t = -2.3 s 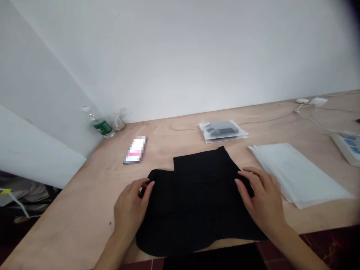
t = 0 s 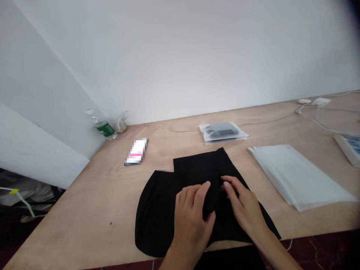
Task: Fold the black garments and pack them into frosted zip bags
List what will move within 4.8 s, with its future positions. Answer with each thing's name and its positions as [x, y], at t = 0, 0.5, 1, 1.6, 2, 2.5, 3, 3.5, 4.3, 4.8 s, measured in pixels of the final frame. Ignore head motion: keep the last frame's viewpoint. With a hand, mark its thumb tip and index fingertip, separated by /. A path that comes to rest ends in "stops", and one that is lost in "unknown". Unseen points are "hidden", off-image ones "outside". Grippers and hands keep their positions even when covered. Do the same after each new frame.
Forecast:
black garment: [204, 194] [206, 190] [205, 190] [208, 191] [208, 190] [208, 191] [199, 197] [199, 197] [203, 190] [215, 199]
frosted zip bag: [299, 174] [299, 174] [299, 174] [299, 174] [299, 173] [300, 173] [189, 167] [184, 164] [168, 164] [167, 165]
left hand: [201, 204]/[205, 182] [200, 209]/[213, 203] [208, 210]/[220, 208] [220, 201]/[203, 175] [218, 200]/[202, 175] [216, 200]/[203, 175] [194, 195]/[198, 185] [175, 193]/[184, 177] [170, 192]/[167, 172] [171, 191]/[169, 172]
right hand: [226, 185]/[221, 179] [224, 180]/[220, 167] [206, 189]/[201, 172] [234, 178]/[228, 166] [263, 172]/[264, 164] [261, 172]/[268, 163] [206, 199]/[193, 187] [205, 200]/[201, 178] [209, 176]/[216, 168] [215, 189]/[214, 185]

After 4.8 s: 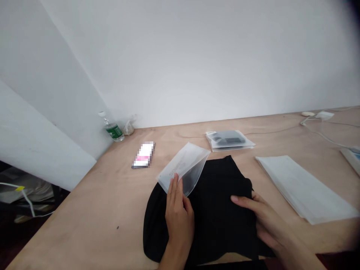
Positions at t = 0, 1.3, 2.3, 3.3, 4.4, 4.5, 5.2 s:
black garment: [228, 206] hidden [221, 195] [224, 198] [214, 200] stops
frosted zip bag: [184, 169] [209, 174] [224, 192] [226, 197] [215, 198] stops
left hand: [182, 196]/[182, 176] [202, 207]/[219, 192] [206, 210]/[210, 216] [188, 220]/[194, 221] [237, 213]/[217, 179] [233, 208]/[214, 179] [208, 210]/[196, 181]

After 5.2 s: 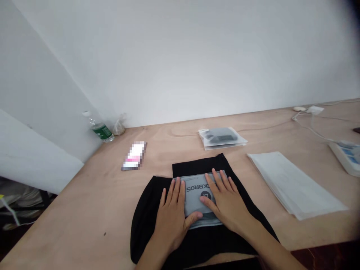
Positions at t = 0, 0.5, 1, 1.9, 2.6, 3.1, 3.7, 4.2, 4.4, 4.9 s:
black garment: [202, 201] [208, 190] [220, 124] hidden hidden hidden hidden hidden hidden hidden
frosted zip bag: [202, 200] [208, 190] [221, 123] [223, 133] stops
black garment: [205, 235] [205, 235] [205, 235] [199, 221] [201, 218] [204, 224] stops
left hand: [199, 213]/[186, 183] [157, 197]/[165, 182] [167, 196]/[171, 185] [185, 173]/[186, 163] [176, 165]/[173, 160] [176, 174]/[178, 172] [173, 188]/[178, 183] [175, 199]/[181, 197] [175, 197]/[182, 193] [163, 249]/[169, 230]
right hand: [203, 202]/[206, 177] [228, 192]/[219, 189] [231, 132]/[230, 131] [203, 180]/[199, 167] [224, 158]/[223, 156] [231, 165]/[228, 164] [234, 172]/[228, 170] [236, 179]/[228, 174] [234, 180]/[225, 175] [253, 222]/[240, 202]

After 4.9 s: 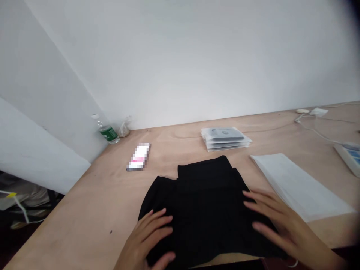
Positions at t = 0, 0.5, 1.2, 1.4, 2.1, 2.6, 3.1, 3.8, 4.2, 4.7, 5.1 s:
black garment: [207, 221] [204, 224] [201, 221] [201, 220] [194, 216] [212, 209] [210, 207] [208, 201] stops
right hand: [257, 222]/[244, 202] [268, 227]/[262, 221] [249, 195]/[250, 182] [244, 200]/[242, 185] [186, 231]/[180, 212] [216, 211]/[200, 198] [221, 210]/[205, 197] [228, 199]/[223, 188] [223, 201]/[221, 184] [232, 203]/[227, 184] [214, 197]/[207, 179]

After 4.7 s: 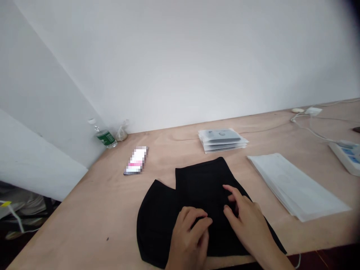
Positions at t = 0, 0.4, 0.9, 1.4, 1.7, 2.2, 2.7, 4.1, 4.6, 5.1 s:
black garment: [205, 202] [206, 201] [209, 201] [208, 203] [207, 204] [207, 204] [205, 201] [223, 193] hidden hidden
frosted zip bag: [294, 185] [294, 185] [294, 185] [247, 176] [215, 169] [190, 171] [186, 174] [195, 180] [204, 182] [205, 188]
left hand: [202, 223]/[215, 222] [204, 201]/[205, 184] [206, 203]/[207, 186] [205, 204]/[206, 185] [200, 212]/[210, 200] [175, 203]/[180, 187] [174, 203]/[179, 185] [195, 213]/[209, 185] [203, 214]/[220, 194] [195, 223]/[214, 209]
right hand: [229, 204]/[225, 186] [211, 199]/[204, 181] [242, 185]/[243, 170] unknown

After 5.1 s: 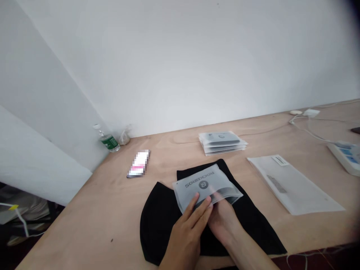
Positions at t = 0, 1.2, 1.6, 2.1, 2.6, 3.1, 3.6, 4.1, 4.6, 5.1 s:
black garment: hidden [207, 198] [209, 198] [202, 197] [204, 199] [204, 199] [204, 196] [217, 126] [218, 135] [221, 134]
frosted zip bag: [206, 188] [207, 196] [208, 196] [202, 196] [204, 197] [204, 197] [204, 194] [217, 125] [219, 135] [221, 134]
black garment: [209, 240] [209, 240] [209, 240] [209, 240] [209, 240] [209, 240] [209, 240] [209, 240] [209, 240] [205, 211]
left hand: [197, 222]/[215, 208] [180, 224]/[187, 221] [174, 222]/[181, 221] [171, 220]/[176, 219] [206, 207]/[202, 184] [210, 209]/[197, 180] [176, 188]/[177, 174] [174, 184]/[175, 176] [178, 184]/[179, 179] [178, 169]/[176, 166]

